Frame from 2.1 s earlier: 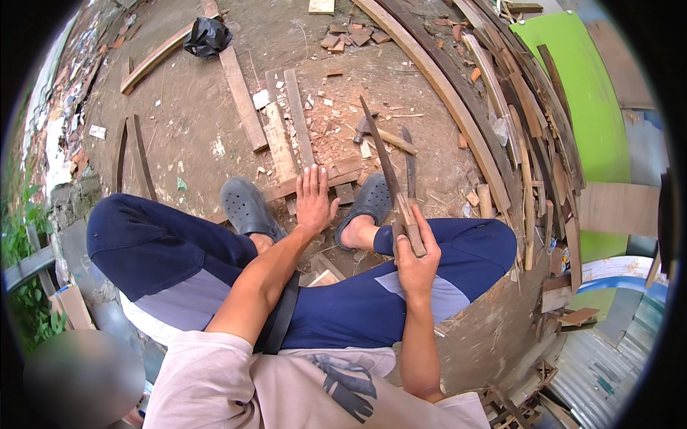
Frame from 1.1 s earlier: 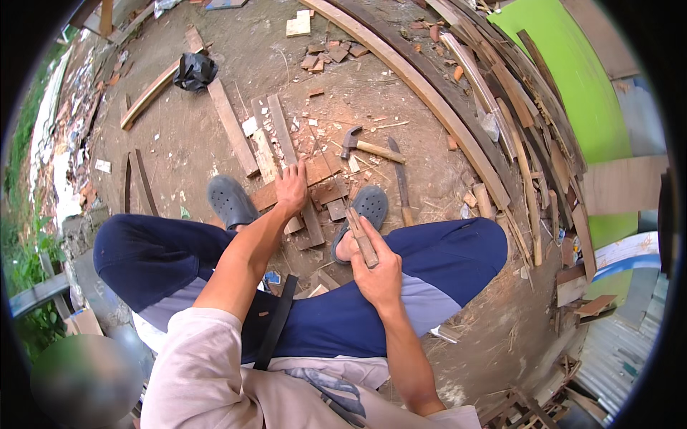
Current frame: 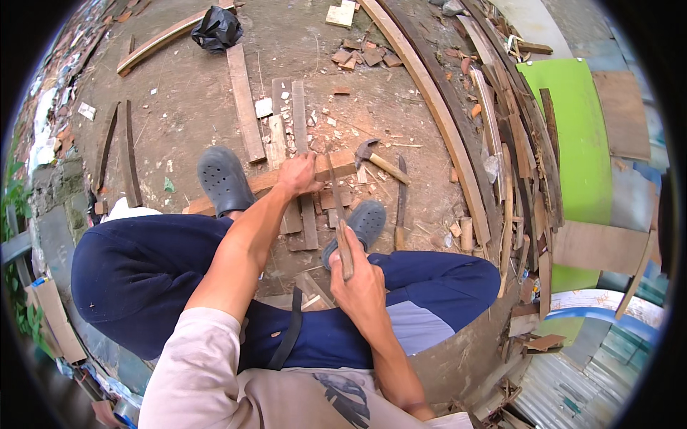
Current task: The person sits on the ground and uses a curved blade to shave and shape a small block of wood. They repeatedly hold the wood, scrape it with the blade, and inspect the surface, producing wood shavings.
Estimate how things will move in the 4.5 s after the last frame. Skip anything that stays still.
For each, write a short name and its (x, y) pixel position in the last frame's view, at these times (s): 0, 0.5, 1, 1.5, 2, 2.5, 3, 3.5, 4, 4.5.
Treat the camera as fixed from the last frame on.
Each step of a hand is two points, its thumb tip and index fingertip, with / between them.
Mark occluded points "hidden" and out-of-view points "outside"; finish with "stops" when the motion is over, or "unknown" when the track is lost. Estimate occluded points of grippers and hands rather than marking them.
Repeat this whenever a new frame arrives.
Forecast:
hand saw with wooden handle: (338, 209) (337, 199) (337, 183) (337, 167) (336, 164) (334, 182) (344, 219) (340, 204) (359, 237) (377, 207)
left hand: (321, 184)/(309, 157) (318, 184)/(307, 158) (319, 187)/(307, 160) (320, 184)/(308, 160) (316, 183)/(306, 157) (314, 182)/(303, 157) (313, 184)/(302, 155) (314, 184)/(303, 158) (318, 187)/(302, 156) (271, 179)/(268, 187)
right hand: (337, 259)/(351, 225) (331, 241)/(347, 207) (332, 221)/(348, 189) (329, 213)/(343, 185) (329, 210)/(341, 182) (328, 231)/(339, 202) (339, 266)/(352, 224) (333, 249)/(347, 208) (359, 294)/(376, 254) (381, 260)/(394, 234)

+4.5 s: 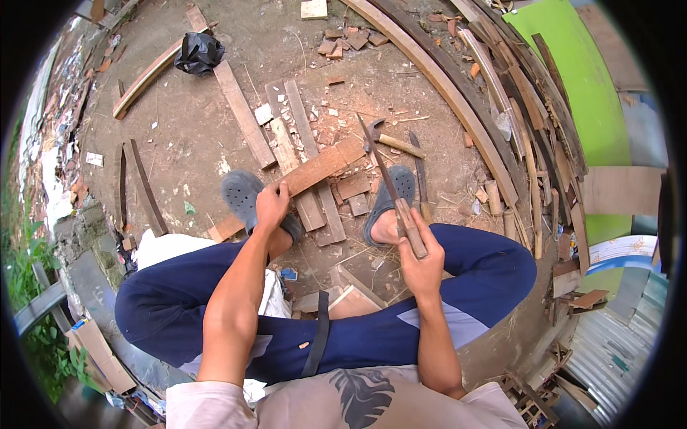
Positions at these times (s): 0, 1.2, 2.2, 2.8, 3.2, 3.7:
hand saw with wooden handle: (391, 187) (371, 196) (372, 214) (368, 204) (370, 208) (372, 212)
left hand: (285, 182)/(285, 189) (276, 194)/(279, 194) (275, 189)/(278, 190) (273, 190)/(280, 184) (279, 190)/(282, 192) (285, 193)/(282, 191)
right hand: (405, 239)/(414, 210) (388, 248)/(393, 218) (387, 260)/(391, 227) (384, 249)/(386, 215) stops

